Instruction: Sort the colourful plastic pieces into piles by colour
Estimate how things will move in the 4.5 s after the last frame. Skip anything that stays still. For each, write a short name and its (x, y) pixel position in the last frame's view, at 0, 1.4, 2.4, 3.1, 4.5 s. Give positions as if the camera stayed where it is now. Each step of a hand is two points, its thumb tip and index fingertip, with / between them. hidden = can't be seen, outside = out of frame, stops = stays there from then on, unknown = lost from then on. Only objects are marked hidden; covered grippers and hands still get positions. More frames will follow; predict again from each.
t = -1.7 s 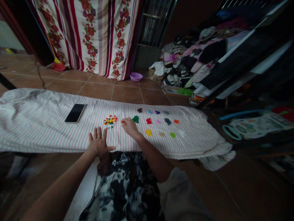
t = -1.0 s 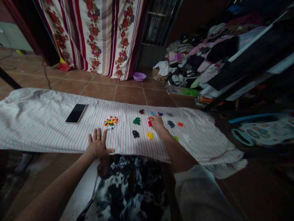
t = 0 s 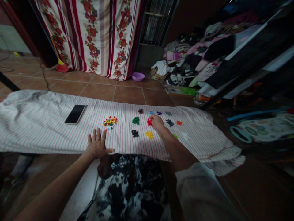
small red plastic piece: hidden (109, 121) (117, 121) (153, 121) hidden
right hand: (153, 121)/(149, 120) (110, 124)/(108, 123) (118, 123)/(117, 121) (154, 123)/(152, 120) (113, 125)/(109, 125)

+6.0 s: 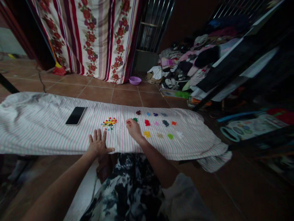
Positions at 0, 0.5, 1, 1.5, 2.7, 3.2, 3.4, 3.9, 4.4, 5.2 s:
small red plastic piece: (128, 122) (152, 124) (151, 123) hidden hidden hidden hidden hidden hidden hidden
small red plastic piece: hidden hidden hidden hidden (116, 120) (137, 114) (147, 116) (149, 120) hidden hidden
right hand: (129, 124)/(126, 122) (153, 125)/(150, 122) (152, 127)/(149, 120) (151, 126)/(148, 121) (118, 121)/(115, 121) (138, 116)/(135, 114) (149, 118)/(145, 115) (151, 121)/(148, 119) (150, 120)/(148, 117) (138, 115)/(135, 113)

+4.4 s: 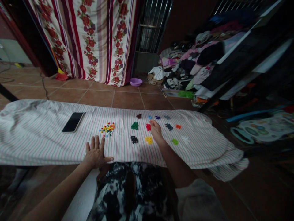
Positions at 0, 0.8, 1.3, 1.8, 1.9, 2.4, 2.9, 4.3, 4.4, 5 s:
small red plastic piece: hidden hidden (109, 123) (108, 120) (109, 120) (120, 121) (128, 124) (152, 126) stops
right hand: (152, 124)/(149, 121) (138, 120)/(135, 117) (111, 123)/(108, 122) (110, 122)/(107, 122) (109, 121)/(107, 120) (119, 122)/(120, 120) (128, 125)/(129, 124) (153, 129)/(150, 125) (153, 130)/(150, 125) (155, 130)/(152, 123)

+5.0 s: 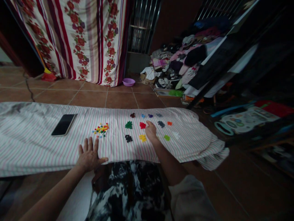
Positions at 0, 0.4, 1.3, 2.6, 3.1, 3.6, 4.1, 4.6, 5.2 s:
small red plastic piece: hidden hidden hidden hidden hidden (96, 129) (99, 125) (108, 125) (144, 122)
right hand: (148, 128)/(145, 121) (148, 128)/(144, 122) (153, 126)/(150, 122) (138, 123)/(135, 122) (97, 128)/(95, 128) (97, 129)/(95, 129) (100, 127)/(97, 126) (109, 128)/(107, 126) (144, 123)/(142, 121)

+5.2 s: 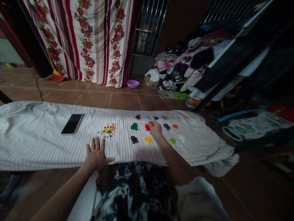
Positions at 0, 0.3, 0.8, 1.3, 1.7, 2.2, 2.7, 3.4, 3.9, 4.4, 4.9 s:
small red plastic piece: hidden hidden hidden hidden hidden hidden hidden (105, 125) (114, 125) (147, 124) (150, 124)
right hand: (150, 125)/(148, 123) (151, 125)/(148, 124) (151, 127)/(147, 124) (151, 126)/(147, 123) (146, 123)/(142, 120) (117, 126)/(114, 125) (106, 127)/(103, 127) (106, 125)/(105, 126) (116, 126)/(112, 125) (149, 125)/(145, 124) (152, 126)/(148, 121)

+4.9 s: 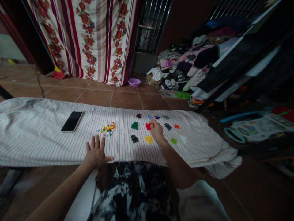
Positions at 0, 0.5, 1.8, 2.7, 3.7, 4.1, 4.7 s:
small red plastic piece: hidden hidden (115, 122) (143, 120) (151, 124) hidden hidden
right hand: (153, 126)/(149, 120) (153, 125)/(150, 121) (116, 123)/(113, 123) (144, 121)/(141, 119) (153, 127)/(149, 123) (146, 127)/(145, 122) (146, 126)/(144, 126)

